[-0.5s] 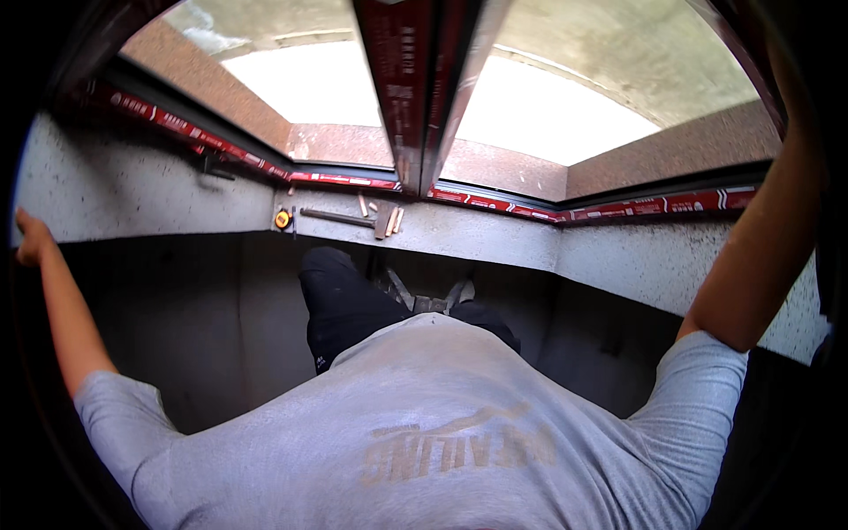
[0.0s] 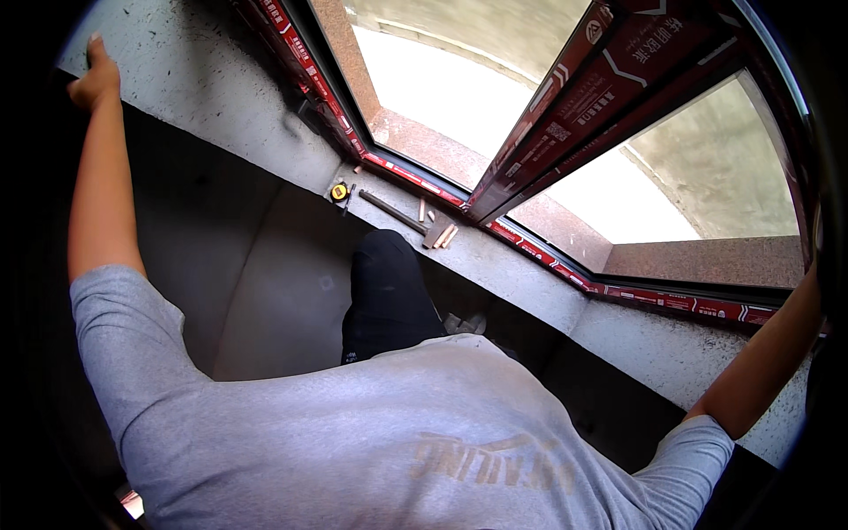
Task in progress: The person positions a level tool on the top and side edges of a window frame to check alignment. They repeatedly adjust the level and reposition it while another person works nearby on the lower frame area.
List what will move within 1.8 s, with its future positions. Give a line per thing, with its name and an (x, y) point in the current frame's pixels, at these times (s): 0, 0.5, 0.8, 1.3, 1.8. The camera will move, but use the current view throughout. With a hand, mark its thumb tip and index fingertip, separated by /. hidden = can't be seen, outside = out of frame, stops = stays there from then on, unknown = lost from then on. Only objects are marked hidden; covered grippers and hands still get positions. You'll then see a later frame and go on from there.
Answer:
left hand: (102, 36)/(84, 83) (108, 23)/(88, 68) (115, 17)/(92, 59) (125, 12)/(103, 47) (117, 29)/(110, 58)

